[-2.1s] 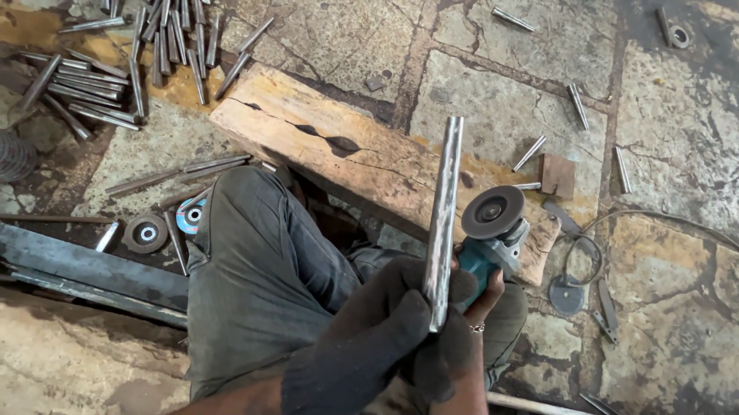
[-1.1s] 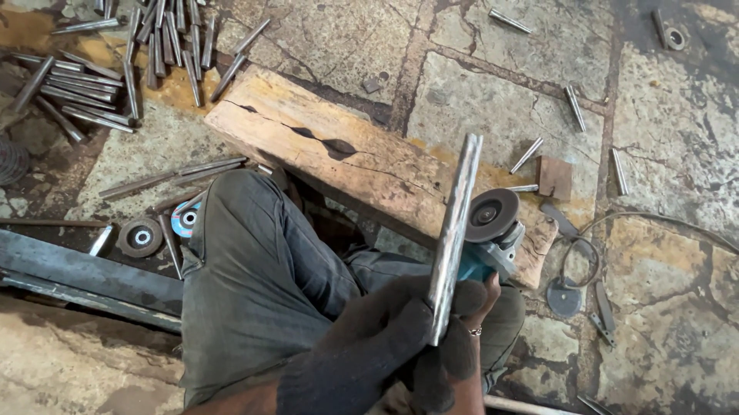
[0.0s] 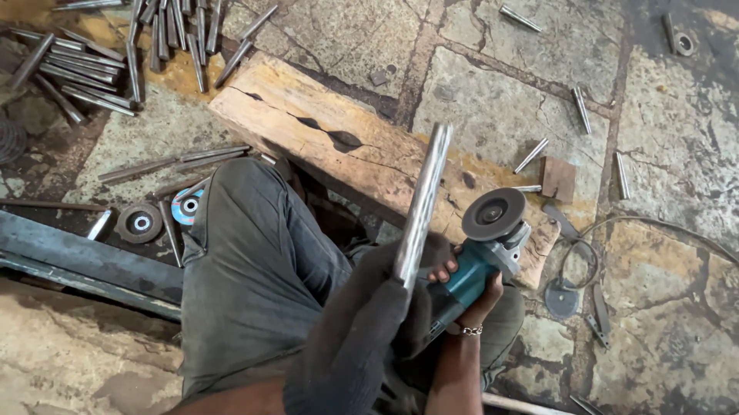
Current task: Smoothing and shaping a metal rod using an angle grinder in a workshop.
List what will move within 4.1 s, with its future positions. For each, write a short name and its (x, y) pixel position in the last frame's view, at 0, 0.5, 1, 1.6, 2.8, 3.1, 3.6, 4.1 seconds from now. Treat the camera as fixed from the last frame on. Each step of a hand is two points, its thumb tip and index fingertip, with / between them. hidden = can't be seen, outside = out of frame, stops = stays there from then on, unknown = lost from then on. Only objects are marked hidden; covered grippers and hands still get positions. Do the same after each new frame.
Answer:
tapered shiny metal rod: (421, 213) (439, 236) (438, 239) (436, 242) (442, 235) (440, 234) (421, 264) (405, 276)
teal angle grinder: (476, 265) (479, 262) (484, 263) (491, 258) (506, 251) (506, 251) (478, 258) (453, 259)
left hand: (411, 300)/(440, 258) (453, 340)/(454, 250) (447, 352)/(427, 259) (465, 361)/(463, 279) (436, 330)/(449, 256) (416, 308)/(430, 255) (384, 300)/(398, 258) (363, 297)/(389, 269)
right hand: (501, 275)/(458, 251) (500, 276)/(463, 254) (501, 277)/(478, 266) (502, 275)/(482, 268) (484, 296)/(462, 277) (494, 278)/(465, 257) (492, 271)/(452, 249) (477, 266)/(437, 246)

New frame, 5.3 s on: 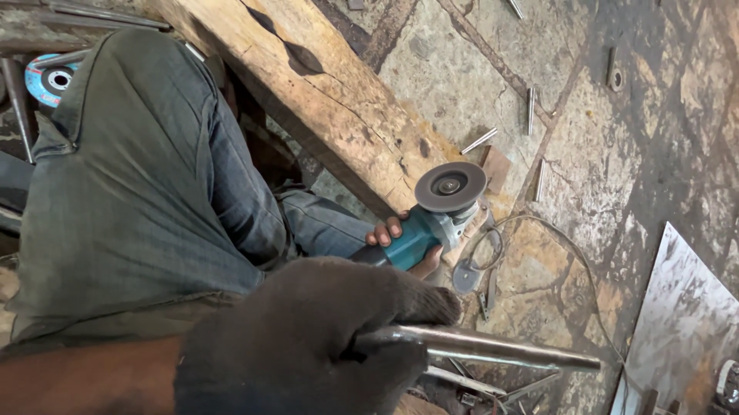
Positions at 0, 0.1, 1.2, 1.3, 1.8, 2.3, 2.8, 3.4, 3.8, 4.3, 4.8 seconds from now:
tapered shiny metal rod: (483, 347) (478, 347) (497, 366) (489, 359) (489, 354) (472, 342) (467, 329) (414, 167) (392, 121) stops
teal angle grinder: (416, 236) (415, 236) (418, 238) (419, 237) (417, 237) (414, 238) (414, 239) (433, 249) (431, 241) (436, 198) (427, 181)
left hand: (410, 350)/(440, 316) (416, 357)/(439, 332) (427, 374)/(459, 336) (424, 368)/(452, 338) (423, 366)/(463, 312) (400, 350)/(422, 303) (403, 329)/(424, 294) (384, 177)/(390, 153) (375, 114)/(387, 108) (382, 107)/(391, 107) (375, 110)/(385, 111)
right hand: (443, 252)/(407, 216) (443, 251)/(407, 216) (444, 256)/(410, 218) (444, 255)/(410, 217) (444, 253)/(410, 216) (441, 253)/(407, 219) (442, 254)/(405, 221) (458, 266)/(425, 227) (460, 251)/(427, 219) (428, 184)/(433, 190) (407, 165)/(433, 173)

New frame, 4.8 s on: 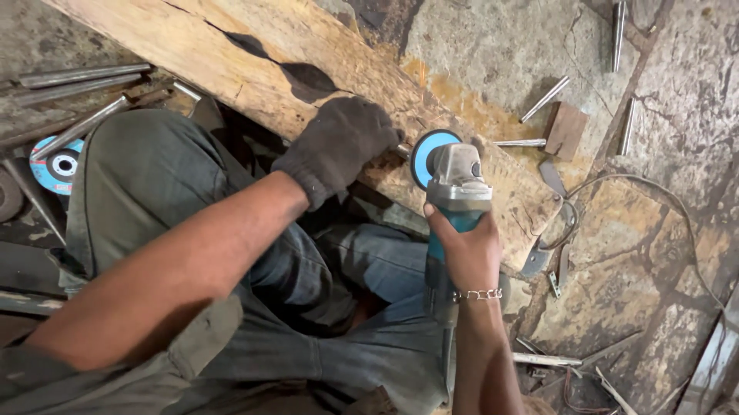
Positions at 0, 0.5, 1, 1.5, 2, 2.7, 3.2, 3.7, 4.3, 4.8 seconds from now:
tapered shiny metal rod: (400, 149) (398, 144) (390, 139) (399, 154) (402, 145) (393, 153) (409, 156) (423, 171) (411, 214) (413, 221)
teal angle grinder: (456, 219) (453, 216) (434, 228) (455, 206) (474, 229) (453, 212) (440, 262) (459, 305) (493, 325) (476, 305)
left hand: (375, 140)/(389, 135) (371, 138)/(388, 131) (366, 128)/(379, 122) (371, 148)/(382, 147) (393, 110)/(379, 57) (364, 182)/(386, 129) (384, 170)/(391, 118) (393, 194)/(386, 186) (381, 226)/(384, 240) (382, 227)/(388, 246)
right hand: (428, 208)/(462, 199) (426, 202)/(459, 193) (406, 220)/(446, 211) (432, 191)/(457, 185) (450, 213)/(473, 205) (430, 200)/(456, 194) (426, 253)/(441, 245) (492, 315)/(448, 278) (523, 339)/(482, 293) (507, 318)/(461, 276)

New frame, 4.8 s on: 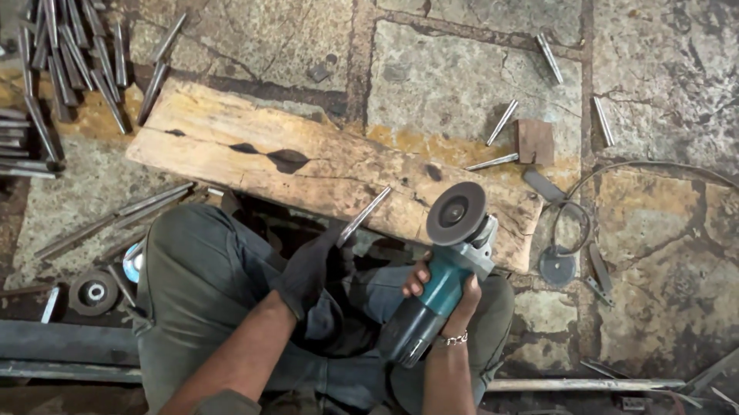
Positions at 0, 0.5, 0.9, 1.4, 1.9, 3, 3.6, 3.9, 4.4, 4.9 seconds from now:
tapered shiny metal rod: (363, 216) (353, 210) (355, 207) (347, 198) (360, 183) (344, 163) (328, 164) (335, 162) (349, 157) (356, 149)
teal angle grinder: (446, 277) (440, 272) (443, 273) (441, 279) (446, 280) (432, 248) (411, 201) (404, 200) (405, 197) (402, 217)
left hand: (335, 225)/(353, 243) (325, 221)/(352, 244) (320, 223)/(333, 250) (320, 216)/(349, 223) (355, 214)/(357, 222) (334, 138)/(316, 109) (322, 163)/(316, 133) (326, 153)/(320, 124) (342, 123)/(337, 95) (349, 115)/(345, 84)
right hand: (476, 279)/(428, 256) (472, 275)/(425, 251) (472, 276)/(425, 253) (473, 280)/(426, 256) (478, 280)/(432, 255) (440, 230)/(427, 230) (382, 204)/(424, 188) (376, 204)/(416, 187) (378, 203)/(414, 178) (377, 223)/(416, 204)

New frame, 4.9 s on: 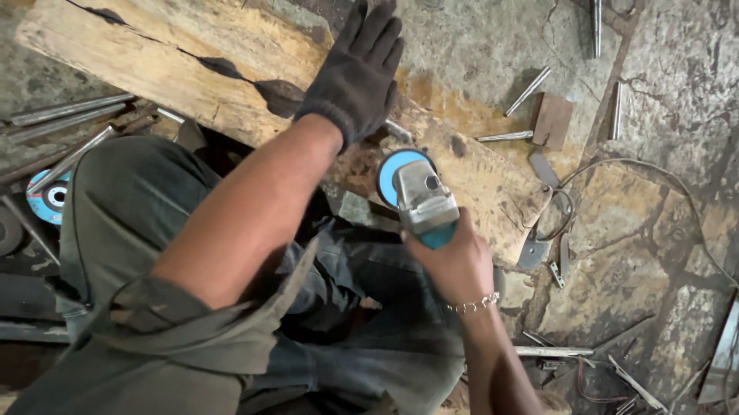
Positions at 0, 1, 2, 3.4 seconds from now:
tapered shiny metal rod: (389, 126) (371, 152) (399, 111) (358, 179)
teal angle grinder: (434, 232) (441, 221) (446, 205) (445, 243)
left hand: (393, 79)/(398, 30) (364, 146)/(380, 99) (406, 76)/(414, 49) (353, 140)/(353, 89)
right hand: (407, 236)/(449, 217) (408, 227)/(457, 205) (415, 205)/(459, 187) (414, 248)/(458, 218)

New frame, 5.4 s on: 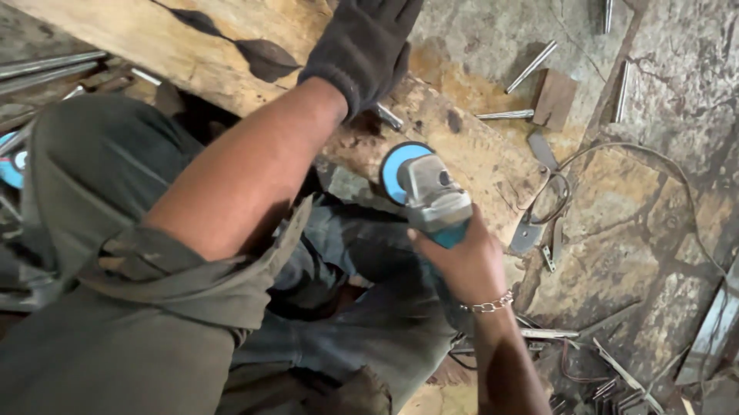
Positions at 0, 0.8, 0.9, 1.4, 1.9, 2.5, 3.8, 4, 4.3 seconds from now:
tapered shiny metal rod: hidden (356, 154) (363, 149) (374, 120) (381, 101) (385, 107) (364, 115) (368, 107) (373, 96)
teal angle grinder: (445, 232) (437, 215) (440, 215) (436, 202) (436, 192) (440, 231) (434, 197) (433, 196) (435, 187)
right hand: (409, 235)/(458, 205) (406, 223)/(446, 196) (405, 224)/(445, 193) (407, 211)/(454, 176) (408, 195)/(451, 173) (409, 234)/(454, 210) (402, 205)/(446, 173) (403, 205)/(446, 175) (402, 189)/(449, 165)

